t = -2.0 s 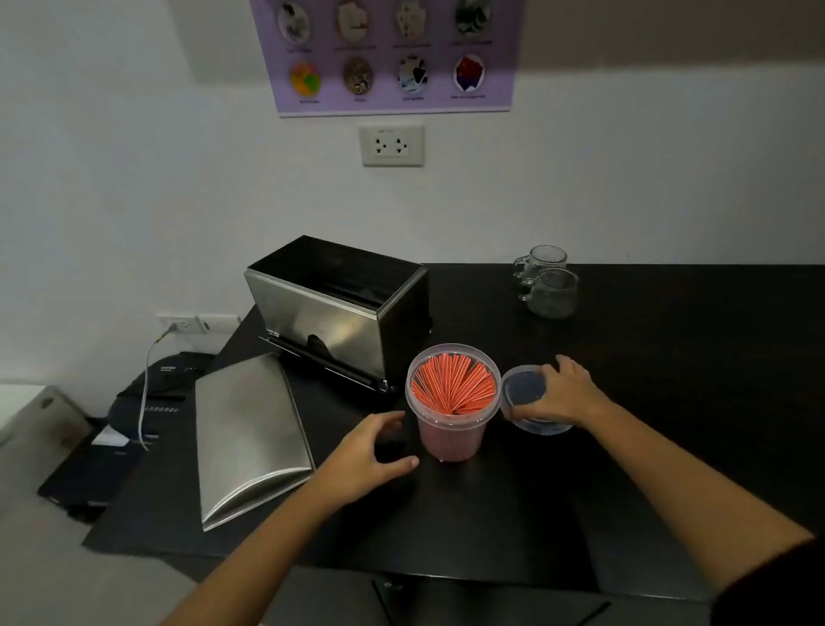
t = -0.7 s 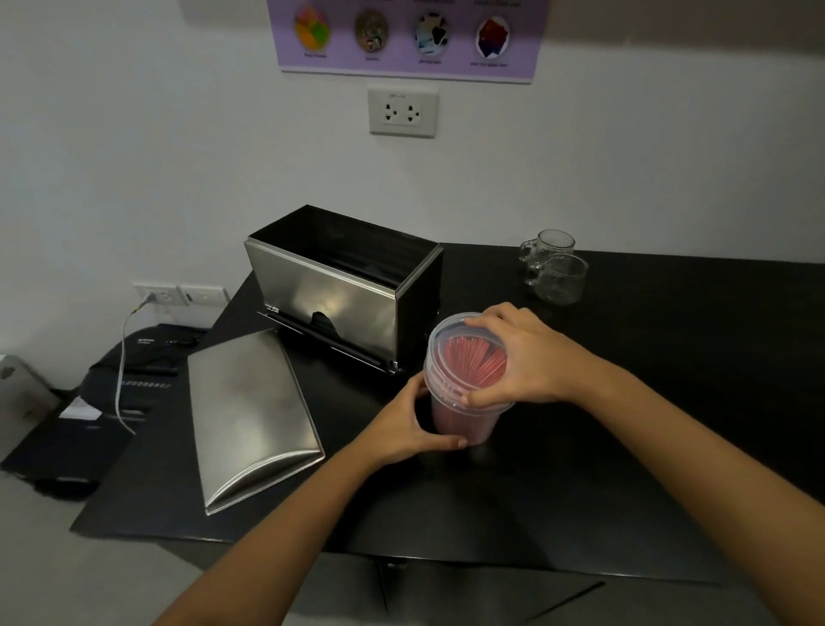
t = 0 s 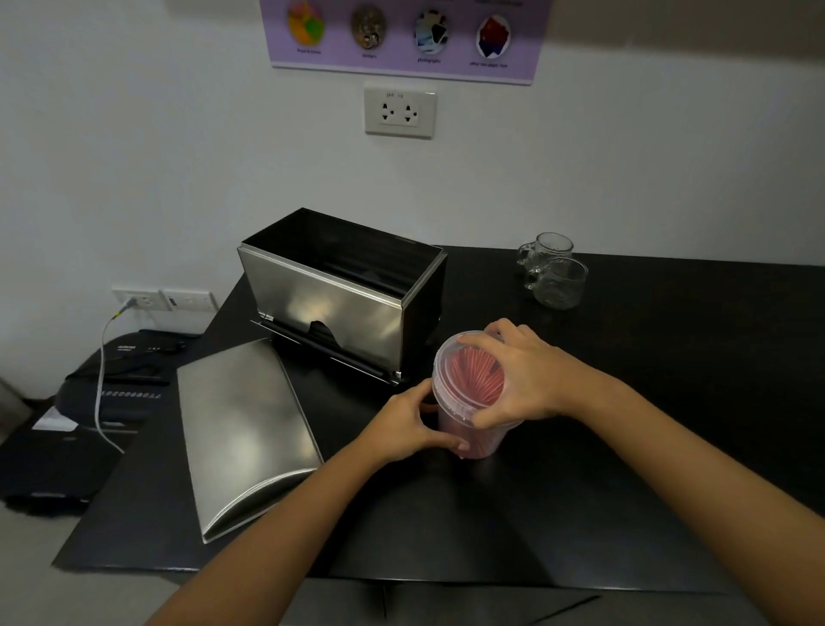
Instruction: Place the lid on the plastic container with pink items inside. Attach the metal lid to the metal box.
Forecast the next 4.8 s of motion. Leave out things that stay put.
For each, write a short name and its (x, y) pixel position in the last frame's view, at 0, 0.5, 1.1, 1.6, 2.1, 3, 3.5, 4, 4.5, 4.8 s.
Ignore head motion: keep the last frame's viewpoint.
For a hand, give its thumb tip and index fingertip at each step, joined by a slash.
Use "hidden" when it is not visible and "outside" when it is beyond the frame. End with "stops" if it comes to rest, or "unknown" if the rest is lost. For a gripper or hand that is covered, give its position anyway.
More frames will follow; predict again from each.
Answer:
left hand: (467, 447)/(458, 379) (470, 448)/(459, 379) (469, 446)/(461, 380) (467, 448)/(456, 381) (468, 446)/(461, 386) (470, 449)/(457, 390) (466, 445)/(455, 388) (347, 435)/(350, 410) (235, 372)/(243, 356) (221, 361)/(213, 334)
right hand: (468, 423)/(451, 337) (461, 420)/(442, 329) (452, 411)/(445, 330) (472, 429)/(450, 323) (450, 416)/(459, 328) (467, 424)/(472, 325) (473, 425)/(477, 324) (423, 397)/(408, 321) (324, 369)/(321, 330) (281, 408)/(297, 370)

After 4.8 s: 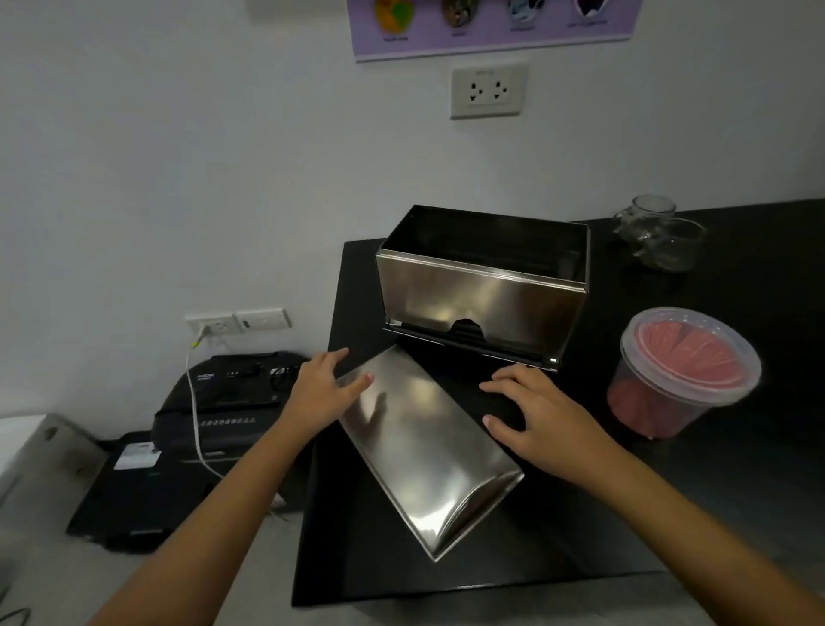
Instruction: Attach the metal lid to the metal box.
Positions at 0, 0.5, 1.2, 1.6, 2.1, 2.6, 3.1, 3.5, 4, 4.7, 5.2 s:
curved steel lid: (425, 447) (412, 445) (415, 445) (413, 448) (395, 438) (382, 406) (409, 290) (464, 218) (512, 196) (502, 196) (483, 212)
left hand: (371, 374)/(346, 348) (385, 385)/(353, 348) (389, 408)/(335, 370) (373, 406)/(331, 377) (358, 387)/(333, 380) (330, 351)/(312, 335) (363, 216)/(374, 213) (410, 167)/(414, 168) (393, 167)/(419, 182) (392, 170)/(410, 185) (387, 182)/(398, 189)
right hand: (477, 414)/(473, 372) (430, 459)/(476, 403) (409, 460)/(450, 411) (409, 465)/(447, 411) (405, 463)/(442, 398) (390, 434)/(423, 339) (461, 238)/(484, 233) (577, 215)/(555, 228) (583, 162)/(590, 150) (593, 172)/(582, 181) (562, 186)/(577, 194)

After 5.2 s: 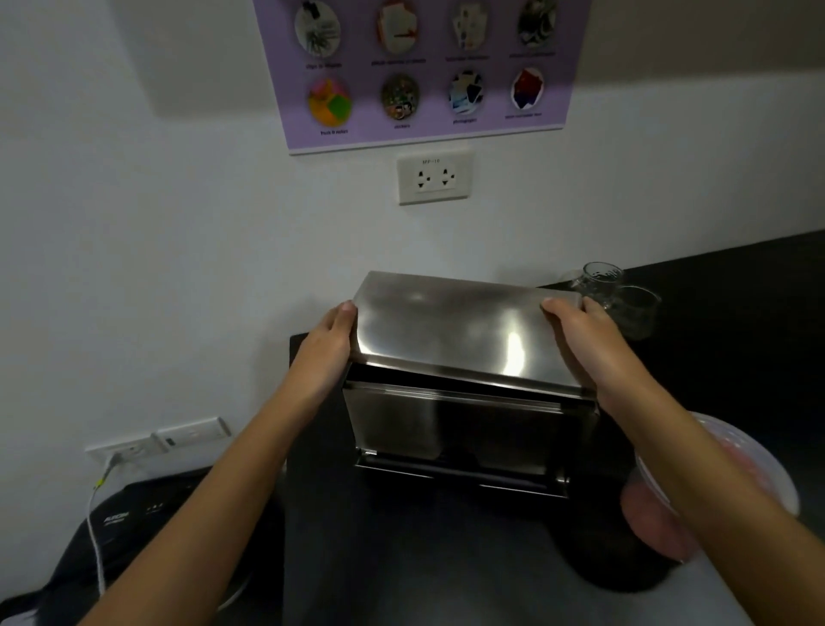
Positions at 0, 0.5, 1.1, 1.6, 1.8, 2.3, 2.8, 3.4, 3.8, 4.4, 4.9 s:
curved steel lid: (467, 330) (476, 348) (471, 352) (472, 354) (468, 353) (468, 353) (466, 353) (467, 353) (468, 356) stops
left hand: (346, 298)/(357, 296) (370, 315)/(363, 306) (369, 326)/(363, 317) (369, 330)/(364, 318) (363, 345)/(358, 330) (373, 363)/(367, 347) (369, 364)/(363, 344) (383, 306)/(394, 330) (384, 307)/(391, 326) (365, 320)/(370, 324) (380, 326)/(386, 309)
right hand: (546, 294)/(556, 292) (541, 312)/(549, 318) (538, 317)/(552, 318) (541, 319)/(568, 313) (567, 346)/(575, 335) (575, 367)/(574, 357) (576, 371)/(577, 357) (552, 311)/(547, 327) (555, 316)/(554, 323) (564, 313)/(555, 329) (615, 349)/(604, 326)

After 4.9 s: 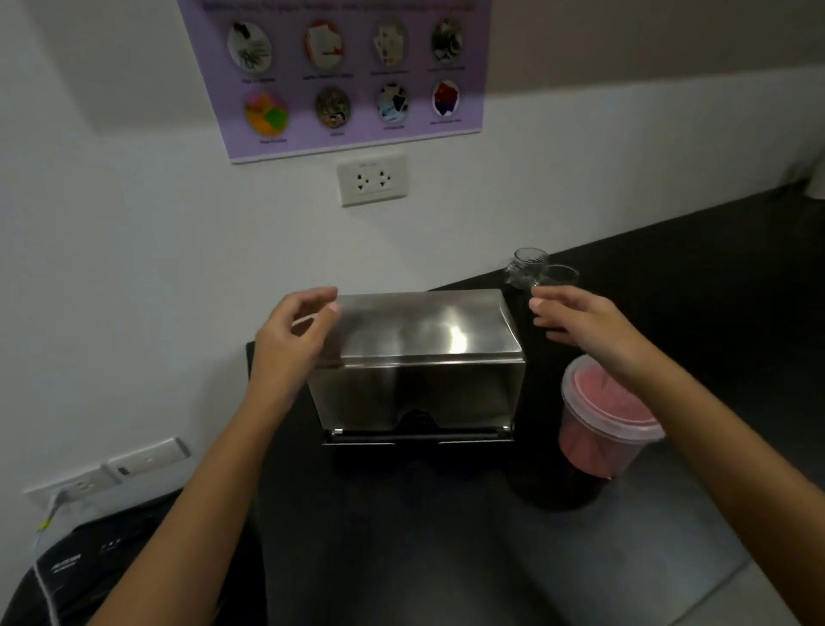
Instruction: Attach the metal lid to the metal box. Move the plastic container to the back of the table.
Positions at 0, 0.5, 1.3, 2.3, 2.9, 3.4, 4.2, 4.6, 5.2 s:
clear round plastic lid: (616, 395) (616, 395) (611, 391) (554, 312) (508, 277) (503, 265) (494, 258) (491, 257) (485, 256)
plastic container of pink sticks: (606, 423) (606, 423) (608, 418) (553, 334) (509, 298) (504, 285) (495, 277) (492, 277) (487, 276)
left hand: (333, 303)/(336, 289) (535, 368)/(545, 348) (626, 469)/(568, 410) (568, 360)/(525, 334) (523, 310)/(489, 296) (502, 275)/(495, 279) (492, 264)/(478, 264) (490, 264)/(482, 261) (493, 250)/(460, 259)
right hand: (531, 302)/(523, 287) (640, 323)/(633, 306) (662, 392)/(630, 359) (589, 306)/(575, 308) (532, 273)/(521, 274) (523, 265)/(513, 265) (515, 259)/(504, 257) (510, 257)/(500, 257) (518, 241)/(509, 250)

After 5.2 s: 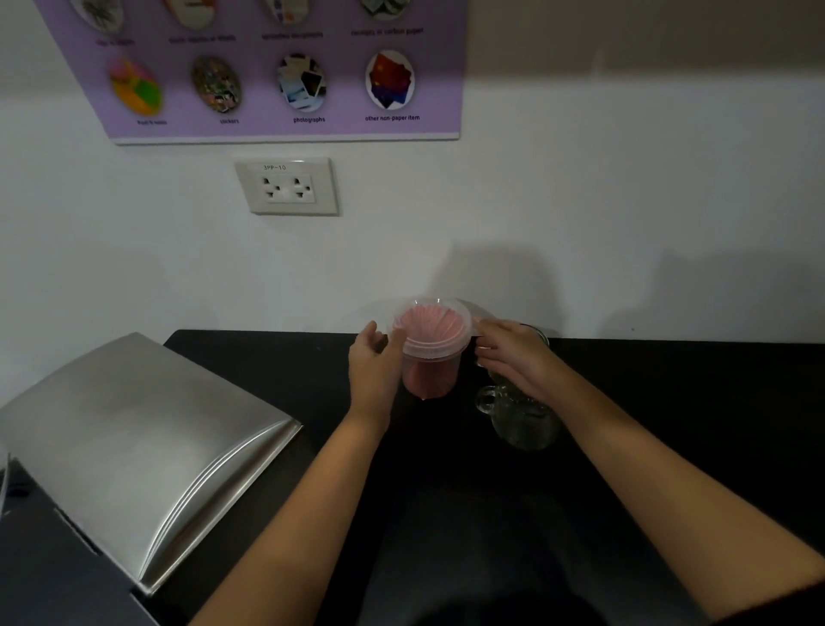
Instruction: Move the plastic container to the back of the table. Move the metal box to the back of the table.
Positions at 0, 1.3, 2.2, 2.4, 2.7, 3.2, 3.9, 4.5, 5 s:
curved steel lid: (142, 449) (142, 449) (148, 427) (161, 412) (190, 379) (237, 331) (249, 297) (245, 293) (244, 290)
steel dispenser box: (187, 549) (187, 549) (149, 504) (162, 488) (192, 451) (241, 392) (253, 352) (250, 346) (248, 343)
left hand: (405, 329)/(375, 321) outside (37, 499)/(98, 405) (67, 482)/(73, 369) (112, 454)/(88, 359) (172, 405)/(151, 338) (187, 363)/(176, 306) (195, 354)/(172, 301) (196, 349)/(171, 298)
right hand: (470, 322)/(475, 326) (177, 470)/(174, 442) (166, 578)/(280, 467) (198, 550)/(297, 435) (251, 500)/(320, 396) (295, 428)/(348, 364) (313, 381)/(353, 332) (310, 375)/(350, 330) (308, 371)/(353, 322)

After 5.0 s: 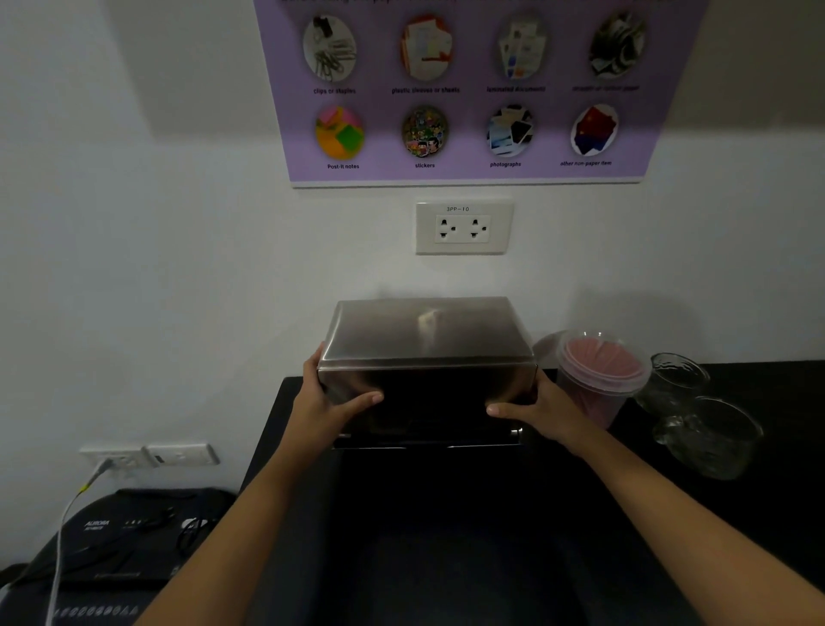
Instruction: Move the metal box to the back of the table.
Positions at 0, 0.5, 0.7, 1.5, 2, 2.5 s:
left hand: (380, 397)/(331, 343) (367, 445)/(323, 407) (382, 489)/(328, 448) (478, 532)/(417, 488) stops
right hand: (488, 413)/(508, 360) (491, 421)/(512, 382) (515, 448)/(535, 414) (647, 376)/(642, 351) (626, 353)/(637, 345) (609, 364)/(614, 353)

